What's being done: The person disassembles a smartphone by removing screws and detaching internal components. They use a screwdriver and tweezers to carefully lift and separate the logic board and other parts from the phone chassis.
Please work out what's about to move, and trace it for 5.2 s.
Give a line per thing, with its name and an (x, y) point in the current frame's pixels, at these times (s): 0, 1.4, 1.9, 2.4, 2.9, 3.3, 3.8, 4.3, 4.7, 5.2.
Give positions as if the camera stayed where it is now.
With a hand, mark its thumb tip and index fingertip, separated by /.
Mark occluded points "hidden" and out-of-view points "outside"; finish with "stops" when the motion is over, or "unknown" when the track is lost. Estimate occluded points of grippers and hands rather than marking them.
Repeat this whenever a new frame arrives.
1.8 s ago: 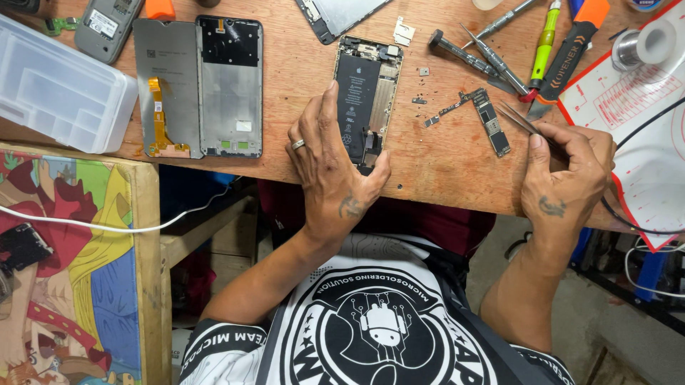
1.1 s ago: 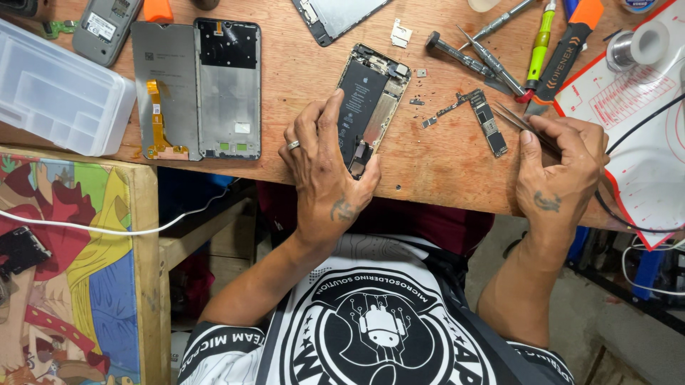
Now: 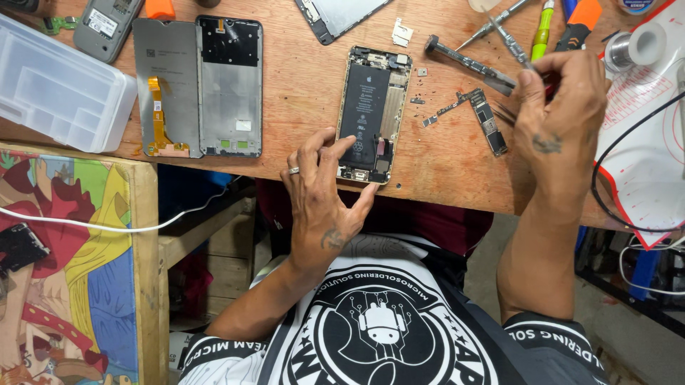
silver screwdriver with red cap: (516, 50) (503, 131) (501, 136) (536, 162) (482, 163) (456, 165) (428, 170) (406, 168) (401, 168) (442, 157)
left hand: (375, 189)/(351, 139) (378, 182)/(356, 168) (374, 179)/(355, 168) (359, 177)/(343, 148) (364, 178)/(346, 148) (367, 179)/(352, 154) stops
right hand: (530, 82)/(540, 81) (477, 123)/(499, 131) (468, 138)/(497, 129) (533, 156)/(523, 143) (460, 166)/(535, 132) (436, 172)/(486, 138) (414, 174)/(447, 146) (396, 179)/(411, 151) (398, 176)/(411, 156) (426, 166)/(469, 134)

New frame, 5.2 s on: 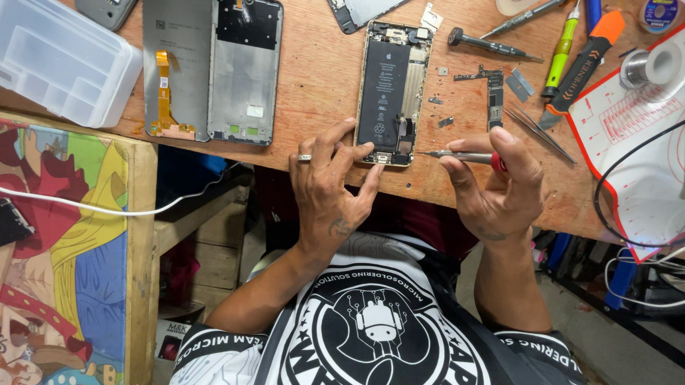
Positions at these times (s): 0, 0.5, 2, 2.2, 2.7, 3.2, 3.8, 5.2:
open gold phone chassis with battery: (393, 93) (393, 94) (393, 96) (393, 98) (391, 98) (391, 98) (390, 102) (409, 164)
silver screwdriver with red cap: (468, 156) (473, 148) (439, 144) (439, 144) (470, 138) (516, 112) (529, 124) hidden
left hand: (379, 172)/(368, 150) (380, 173)/(369, 152) (380, 172)/(368, 152) (382, 175)/(369, 155) (349, 147)/(351, 118) (345, 146)/(345, 98) (376, 149)/(354, 98) (414, 160)/(414, 112)
right hand: (445, 164)/(498, 134) (451, 155)/(507, 124) (412, 139)/(412, 120) (412, 141)/(412, 120) (455, 136)/(470, 115) (508, 114)/(518, 110) (383, 185)/(426, 132) (512, 101)/(519, 86)

